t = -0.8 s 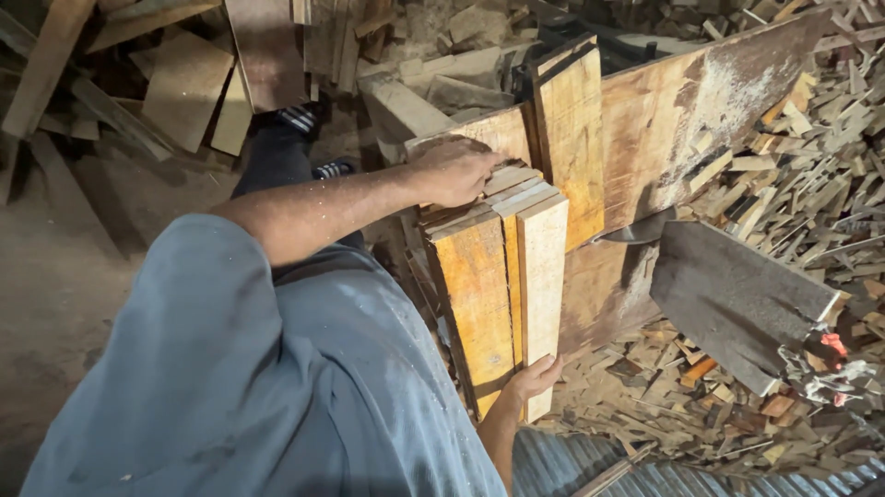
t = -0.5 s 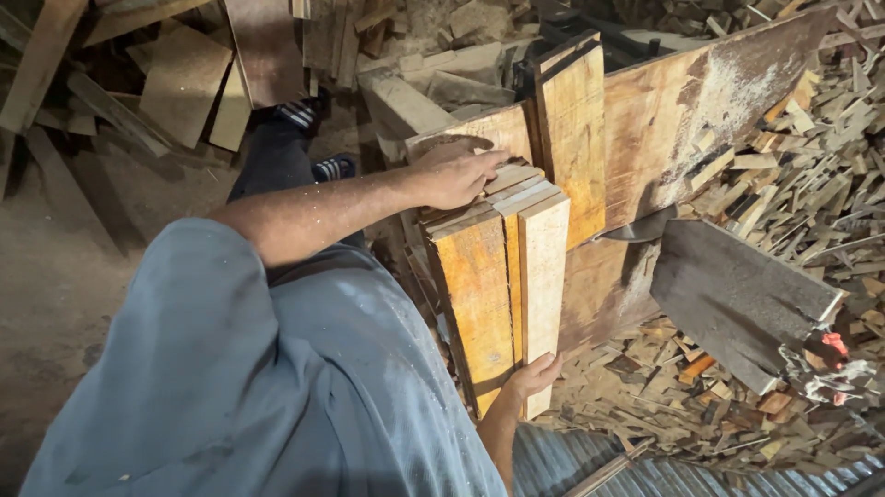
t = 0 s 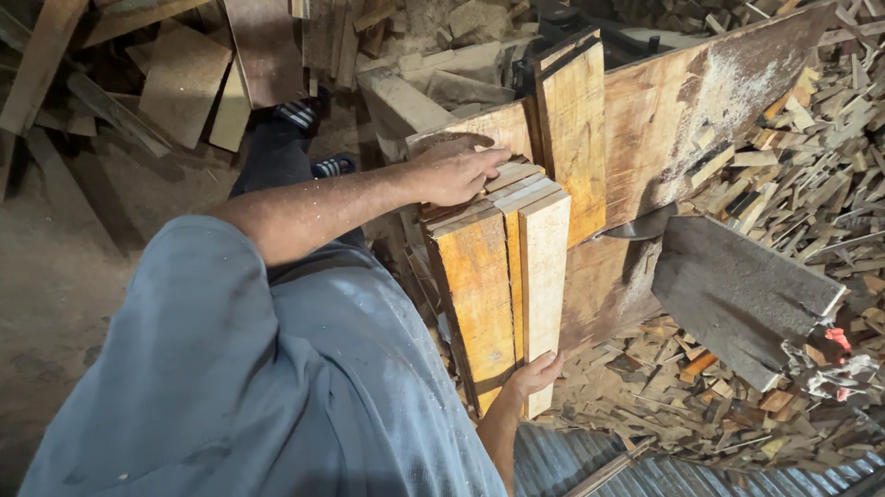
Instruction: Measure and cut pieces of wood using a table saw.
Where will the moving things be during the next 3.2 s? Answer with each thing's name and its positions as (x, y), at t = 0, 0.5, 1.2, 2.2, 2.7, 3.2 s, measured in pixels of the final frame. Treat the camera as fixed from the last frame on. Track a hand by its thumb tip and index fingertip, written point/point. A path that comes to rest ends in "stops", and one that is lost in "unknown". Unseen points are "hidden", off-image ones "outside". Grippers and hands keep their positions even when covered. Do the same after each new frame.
short stack of yellow wooden boards: (573, 138) (573, 138) (573, 138) (557, 133) (545, 65) hidden
left hand: (477, 179)/(508, 151) (486, 184)/(516, 153) (484, 203)/(524, 181) (542, 81)/(503, 30) (541, 28)/(539, 16) unknown
right hand: (553, 353)/(564, 351) (555, 353)/(564, 350) (554, 354)/(563, 352) (545, 350)/(562, 352) (529, 404)/(546, 405) (536, 488)/outside

